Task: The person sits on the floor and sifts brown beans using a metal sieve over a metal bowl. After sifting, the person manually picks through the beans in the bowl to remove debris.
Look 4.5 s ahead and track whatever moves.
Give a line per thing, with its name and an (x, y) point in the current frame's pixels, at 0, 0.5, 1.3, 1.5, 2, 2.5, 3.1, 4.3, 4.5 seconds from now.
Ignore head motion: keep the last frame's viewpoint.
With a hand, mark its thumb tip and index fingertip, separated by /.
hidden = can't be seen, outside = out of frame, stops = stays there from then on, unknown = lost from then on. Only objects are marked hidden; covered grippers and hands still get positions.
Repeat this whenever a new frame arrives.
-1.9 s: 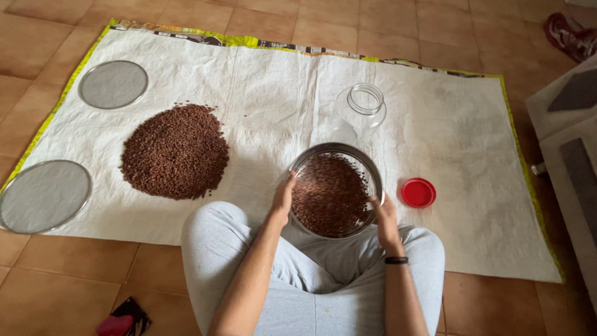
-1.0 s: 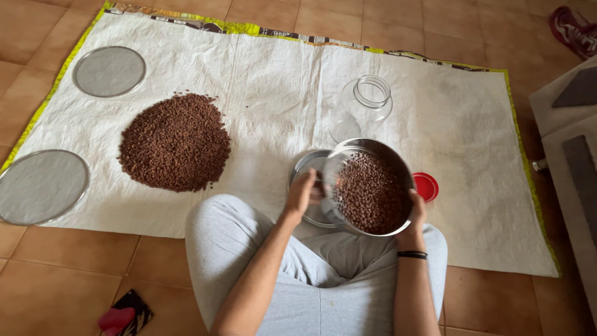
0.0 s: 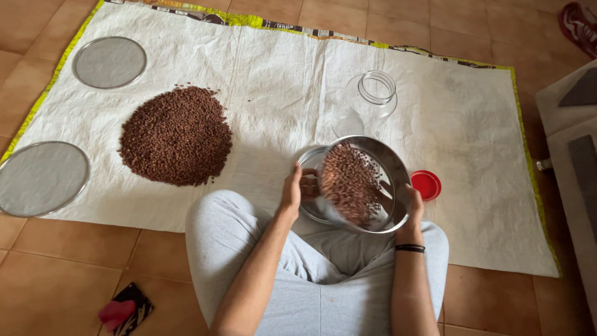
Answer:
round metal sieve: (365, 185) (360, 182) (353, 182) (333, 180) (332, 180) (338, 179) (330, 181) (336, 180) (363, 183)
left hand: (295, 166)/(314, 175) (292, 164)/(310, 169) (295, 166)/(306, 167) (280, 164)/(286, 166) (282, 162)/(285, 168) (285, 163)/(282, 169) (281, 165)/(285, 168) (283, 166)/(288, 168) (306, 166)/(310, 164)
right hand: (409, 188)/(394, 175) (406, 186)/(392, 176) (399, 183)/(389, 178) (382, 183)/(378, 173) (376, 185)/(374, 177) (382, 184)/(380, 175) (379, 184)/(375, 174) (387, 188)/(379, 178) (411, 186)/(400, 179)

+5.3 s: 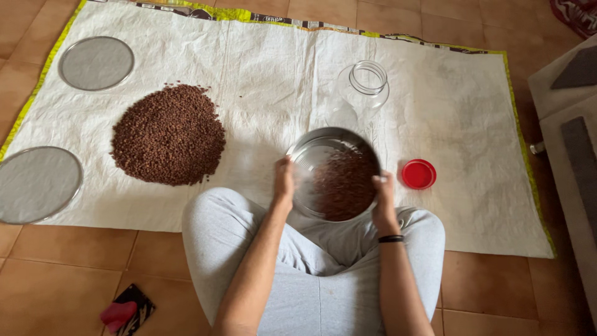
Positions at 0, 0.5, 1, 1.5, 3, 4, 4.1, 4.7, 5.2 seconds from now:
round metal sieve: (333, 175) (347, 175) (351, 177) (352, 174) (350, 161) (343, 164) (329, 163) (331, 168) (341, 166)
left hand: (289, 159)/(291, 160) (303, 158)/(302, 159) (312, 164)/(303, 159) (316, 169)/(304, 161) (304, 162)/(298, 140) (303, 157)/(298, 154) (284, 151)/(279, 150) (294, 160)/(287, 161) (304, 161)/(296, 157)
right hand: (378, 178)/(378, 170) (392, 177)/(384, 175) (398, 177)/(383, 170) (398, 178)/(383, 170) (396, 181)/(389, 169) (387, 180)/(382, 174) (365, 183)/(368, 169) (371, 177)/(364, 170) (379, 182)/(376, 169)

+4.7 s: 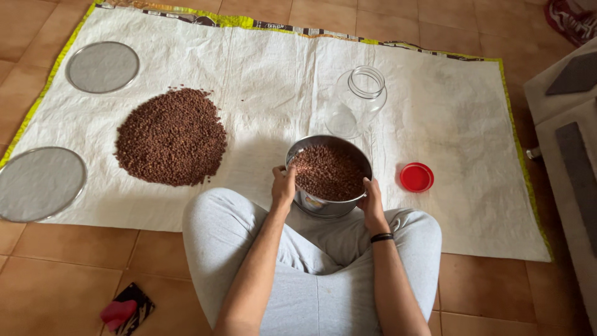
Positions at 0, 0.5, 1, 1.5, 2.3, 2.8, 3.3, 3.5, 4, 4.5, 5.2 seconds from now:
round metal sieve: (328, 173) (338, 171) (338, 171) (339, 165) (341, 166) (325, 168) (320, 167) (353, 171) (339, 169) (339, 165) (337, 172)
left hand: (292, 166)/(285, 167) (301, 167)/(294, 163) (302, 166)/(294, 161) (300, 164)/(293, 154) (306, 164)/(297, 159) (283, 160)/(280, 161) (282, 163)/(275, 159) (320, 185)/(303, 172) (308, 171)/(293, 164) (299, 167)/(293, 157) (300, 168)/(298, 166)
right hand: (367, 181)/(361, 175) (375, 186)/(372, 174) (374, 185)/(371, 175) (375, 184)/(377, 169) (378, 183)/(377, 172) (366, 179)/(364, 171) (359, 183)/(363, 173) (398, 180)/(390, 172) (381, 180)/(377, 170) (376, 182)/(379, 171) (375, 183)/(373, 175)

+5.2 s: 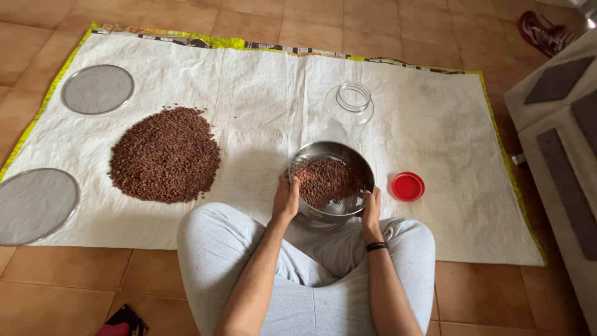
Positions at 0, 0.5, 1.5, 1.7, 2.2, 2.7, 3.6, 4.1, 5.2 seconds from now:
round metal sieve: (331, 182) (329, 184) (334, 175) (332, 183) (331, 179) (330, 177) (322, 178) (316, 179) (340, 174)
left hand: (295, 178)/(293, 176) (293, 178)/(288, 177) (294, 177)/(288, 168) (296, 177)/(290, 173) (294, 175)/(286, 171) (293, 173)/(288, 170) (285, 177)/(280, 173) (268, 174)/(273, 173) (293, 172)/(298, 172)
right hand: (370, 192)/(367, 184) (367, 193)/(362, 187) (373, 191)/(375, 180) (368, 192)/(365, 186) (368, 191)/(366, 182) (368, 189)/(368, 179) (364, 187)/(363, 180) (357, 189)/(358, 183) (378, 189)/(378, 185)

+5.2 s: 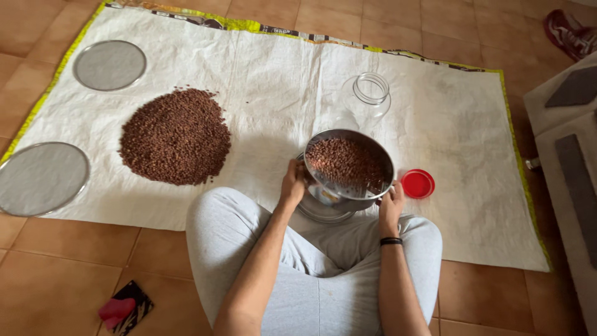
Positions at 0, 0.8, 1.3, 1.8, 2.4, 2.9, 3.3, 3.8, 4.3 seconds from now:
left hand: (301, 164)/(306, 163) (311, 175)/(302, 168) (312, 174)/(301, 167) (307, 169)/(299, 166) stops
right hand: (385, 186)/(386, 182) (383, 185)/(377, 180) (383, 185)/(376, 182) (381, 183)/(375, 179) (380, 184)/(373, 180) (378, 186)/(372, 184) (386, 186)/(387, 176) (388, 191)/(387, 179) (387, 188)/(391, 176)

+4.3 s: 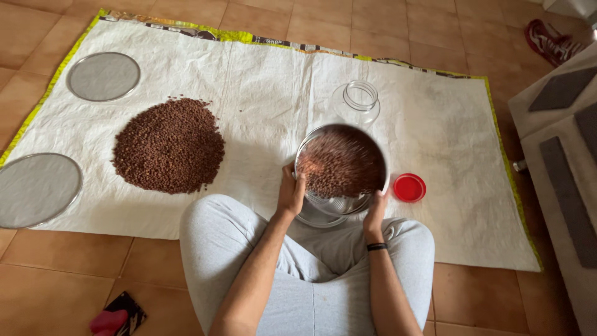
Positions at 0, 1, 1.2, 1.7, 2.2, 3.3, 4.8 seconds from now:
round metal sieve: (341, 170) (340, 173) (352, 177) (331, 178) (328, 181) (341, 178) (323, 178)
left hand: (303, 173)/(298, 163) (305, 177)/(295, 166) (316, 177)/(303, 169) (289, 166)/(293, 176) (294, 168)/(287, 170) (303, 169)/(299, 169) (276, 171)/(277, 171)
right hand: (381, 190)/(385, 178) (378, 189)/(376, 183) (394, 186)/(386, 182) (369, 185)/(372, 183) (369, 189)/(372, 190) (373, 192)/(380, 189) (361, 190)/(364, 186)

